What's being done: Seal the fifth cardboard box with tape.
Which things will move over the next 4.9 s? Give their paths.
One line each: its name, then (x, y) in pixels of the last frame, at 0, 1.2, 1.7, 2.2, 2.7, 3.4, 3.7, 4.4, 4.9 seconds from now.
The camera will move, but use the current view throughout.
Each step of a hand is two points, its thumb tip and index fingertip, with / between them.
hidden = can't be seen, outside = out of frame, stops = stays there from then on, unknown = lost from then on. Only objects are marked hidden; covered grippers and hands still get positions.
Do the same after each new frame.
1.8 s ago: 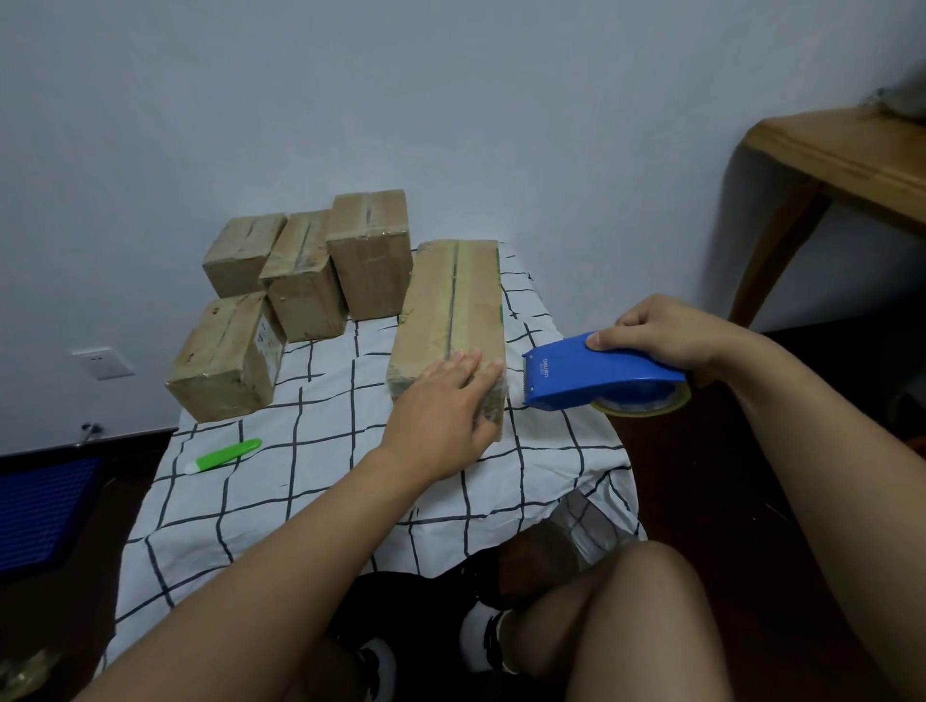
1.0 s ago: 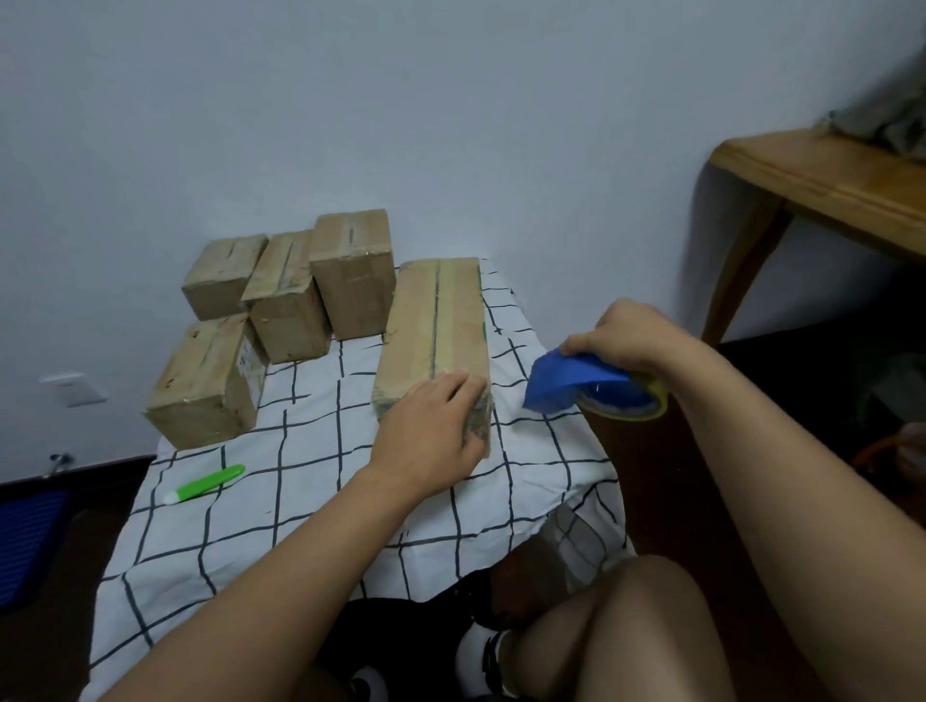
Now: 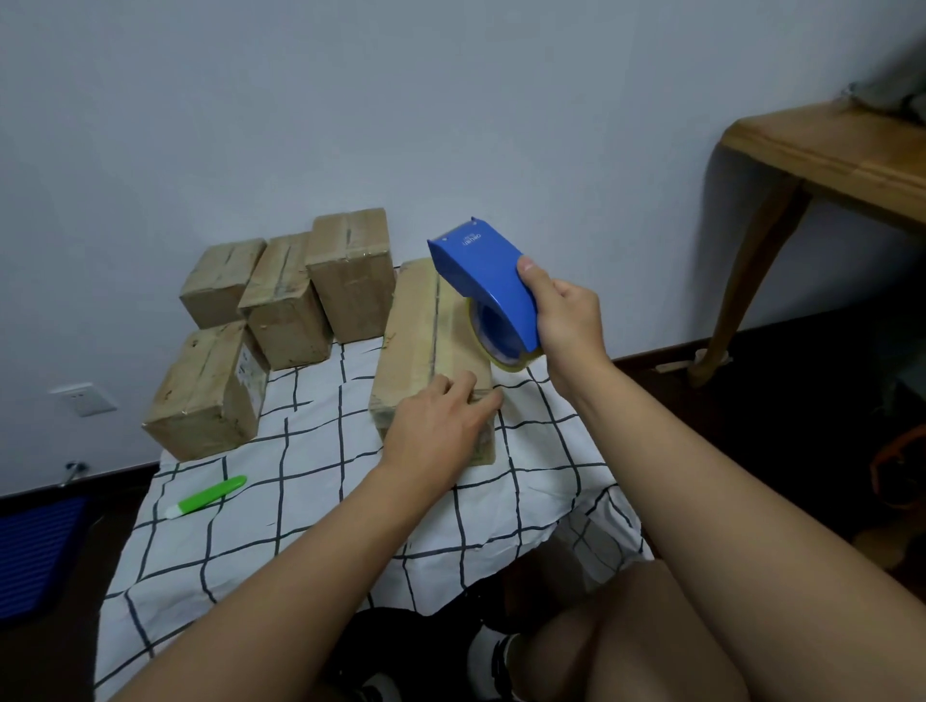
blue tape dispenser: (489, 290) (471, 294) (464, 296) (470, 297) (469, 295) (466, 296) (464, 297) (483, 297) (547, 364)
left hand: (465, 421)/(492, 385) (500, 416)/(467, 405) (489, 418)/(464, 407) (487, 409)/(465, 404) (472, 411)/(469, 410) (478, 411)/(468, 399) (484, 413)/(466, 390) (487, 406)/(471, 396) (478, 406)/(477, 388)
right hand: (520, 259)/(522, 303) (500, 273)/(512, 316) (492, 271)/(505, 316) (497, 273)/(510, 316) (496, 272)/(519, 320) (495, 273)/(511, 321) (492, 274)/(506, 319) (516, 276)/(515, 316) (583, 357)/(561, 364)

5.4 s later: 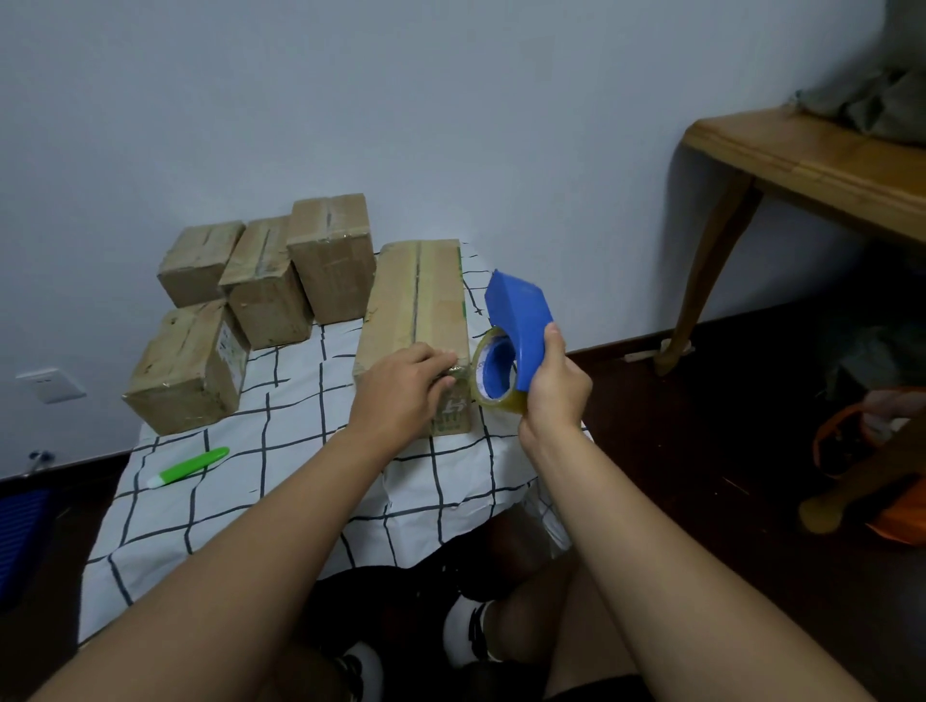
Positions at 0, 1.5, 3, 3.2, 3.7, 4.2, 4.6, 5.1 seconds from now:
blue tape dispenser: (512, 337) (395, 298) stops
long cardboard box with green print: (414, 323) (398, 344) (404, 343) (407, 344) (402, 347) (407, 349) stops
left hand: (448, 375)/(453, 354) (380, 378)/(355, 346) (407, 376)/(359, 373) (376, 378)/(360, 369) (366, 381)/(356, 355) (345, 386)/(355, 386) (353, 391)/(356, 388) (356, 390)/(360, 380)
right hand: (548, 326)/(525, 360) (415, 268)/(415, 300) (412, 264)/(406, 292) stops

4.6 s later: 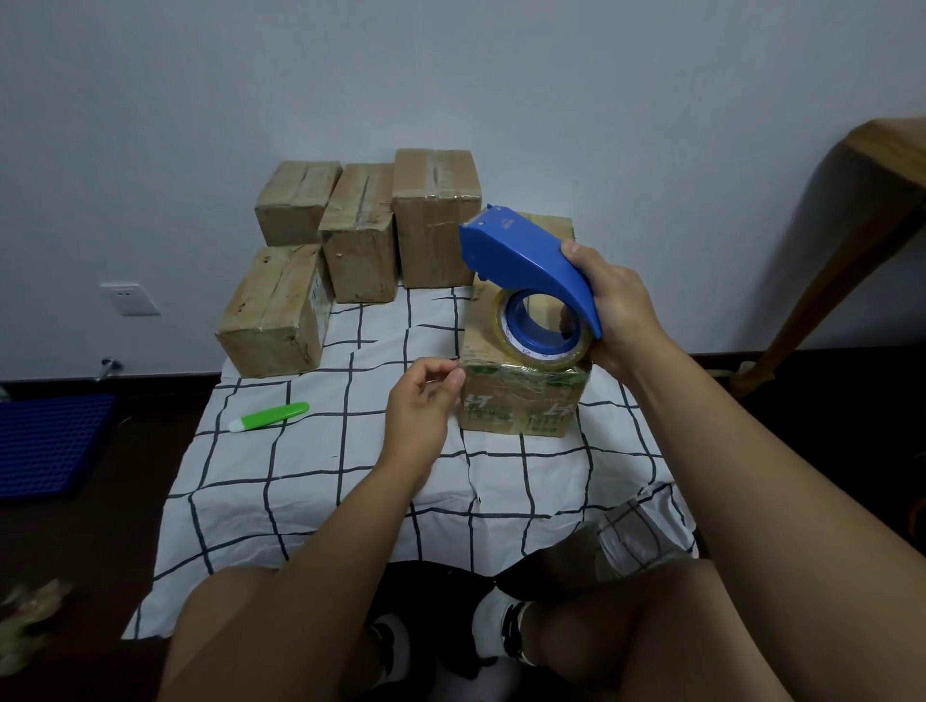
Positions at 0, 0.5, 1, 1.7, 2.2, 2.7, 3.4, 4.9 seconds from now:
blue tape dispenser: (531, 281) (527, 282) (525, 284) (530, 283) (532, 282) (552, 275) (606, 290) (618, 252)
long cardboard box with green print: (522, 339) (523, 339) (526, 338) (527, 334) (527, 336) (529, 334) (535, 325) (536, 216)
left hand: (456, 373)/(460, 371) (455, 372)/(460, 361) (469, 399)/(452, 354) (491, 393)/(461, 363) (484, 406)/(485, 348) (499, 388)/(488, 366) (517, 392)/(523, 330) (533, 275)/(527, 217)
right hand: (564, 244)/(550, 271) (557, 243)/(545, 274) (558, 244)/(545, 274) (562, 247)/(549, 276) (567, 250)/(553, 276) (595, 248)/(581, 285) (654, 262)/(646, 310) (657, 236)/(636, 266)

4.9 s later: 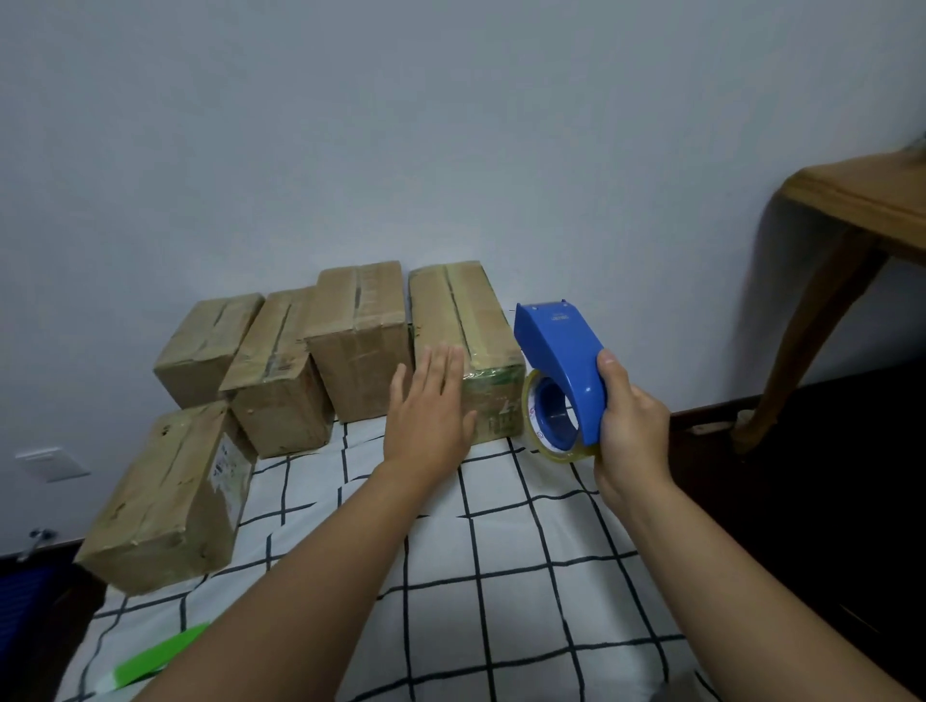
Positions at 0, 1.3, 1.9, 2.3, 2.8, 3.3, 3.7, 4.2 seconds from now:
blue tape dispenser: (560, 375) (504, 571) (485, 600) (478, 576) (476, 592) (477, 531) (579, 554) (573, 556)
long cardboard box with green print: (463, 340) (457, 371) stops
left hand: (473, 403)/(454, 341) (379, 553)/(384, 565) (237, 485)/(233, 515) (284, 458)/(270, 486) (387, 573)/(425, 538) (434, 610)/(454, 571) outside/(553, 574) outside/(554, 588)
right hand: (599, 353)/(584, 387) (536, 539)/(523, 545) (499, 571)/(544, 597) (491, 539)/(561, 584) (460, 541)/(528, 595) (488, 555)/(508, 583) (561, 582)/(587, 598) (533, 572)/(577, 612)

